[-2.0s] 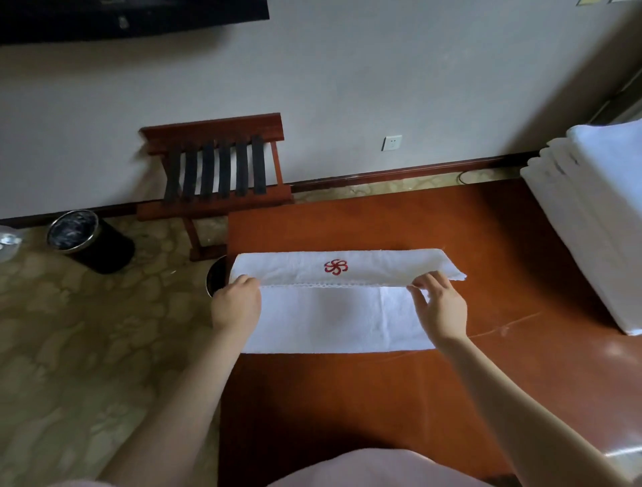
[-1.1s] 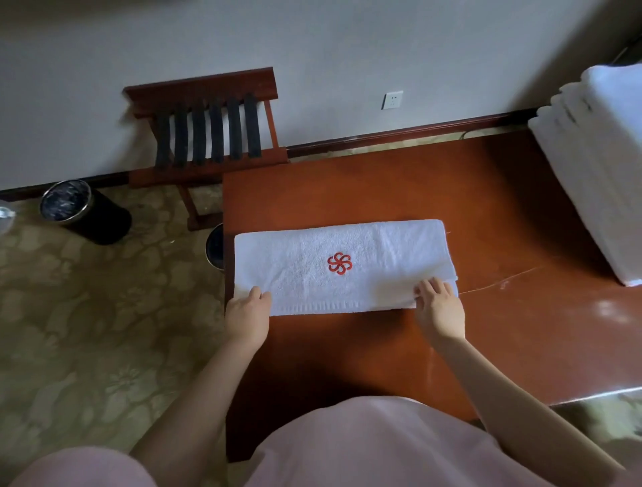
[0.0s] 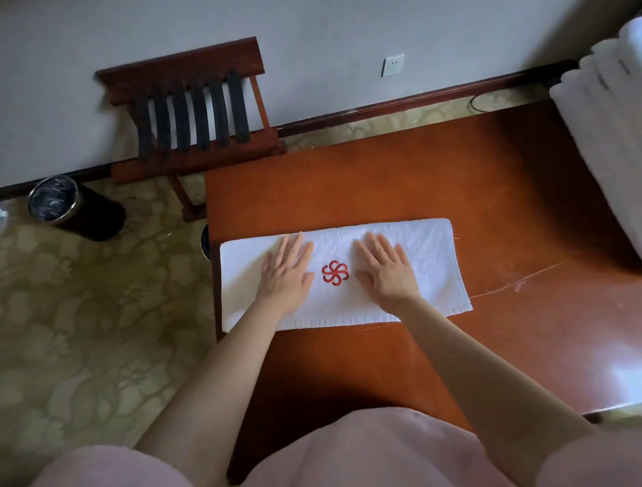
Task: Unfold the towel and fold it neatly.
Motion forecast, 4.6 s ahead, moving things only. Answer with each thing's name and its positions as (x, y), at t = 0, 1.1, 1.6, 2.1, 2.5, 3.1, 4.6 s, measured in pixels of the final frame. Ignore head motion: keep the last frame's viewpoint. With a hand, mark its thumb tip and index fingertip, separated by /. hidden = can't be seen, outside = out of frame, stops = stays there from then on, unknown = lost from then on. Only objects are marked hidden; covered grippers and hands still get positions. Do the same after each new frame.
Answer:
white towel with red flower emblem: (337, 274) (337, 274) (334, 280) (344, 271) (449, 279) outside outside
left hand: (309, 270)/(306, 241) (260, 283)/(227, 261) (251, 283)/(243, 256) (247, 271)/(230, 241) (354, 278)/(337, 247) outside outside
right hand: (360, 270)/(360, 242) (405, 266)/(432, 238) (419, 255)/(428, 232) (447, 246)/(470, 208) (541, 239)/(559, 197) outside outside

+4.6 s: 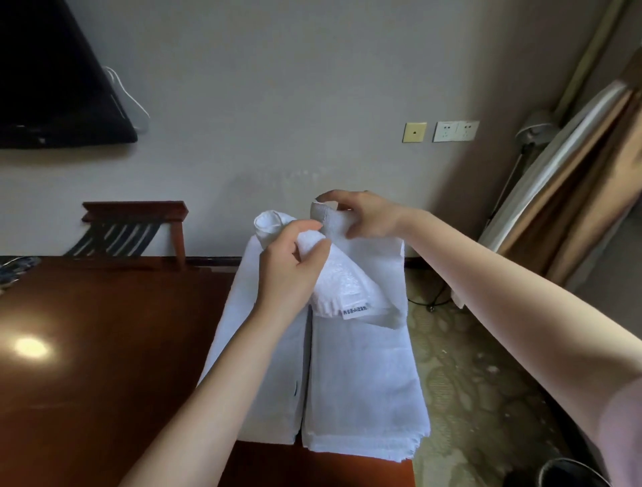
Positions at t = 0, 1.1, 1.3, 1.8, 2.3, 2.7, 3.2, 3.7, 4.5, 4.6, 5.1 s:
white towel with red flower emblem: (349, 276) (349, 277) (353, 282) (352, 306) (354, 313) (352, 313) (353, 319) (352, 309) (352, 318) stops
left hand: (324, 241)/(325, 227) (340, 257)/(339, 231) (318, 259)/(319, 246) (333, 362)/(334, 354) (326, 412)/(329, 403) (314, 424)/(319, 407) (332, 367)/(320, 377) (323, 262)/(321, 260) (323, 232)/(314, 222) (326, 232)/(314, 218) (334, 244)/(330, 233)
right hand: (349, 232)/(320, 199) (362, 271)/(363, 252) (385, 264)/(377, 253) (389, 384)/(382, 365) (409, 413)/(402, 409) (398, 425)/(387, 413) (399, 375)/(387, 362) (379, 270)/(383, 254) (397, 238)/(394, 237) (387, 232)/(389, 225) (363, 246)/(372, 236)

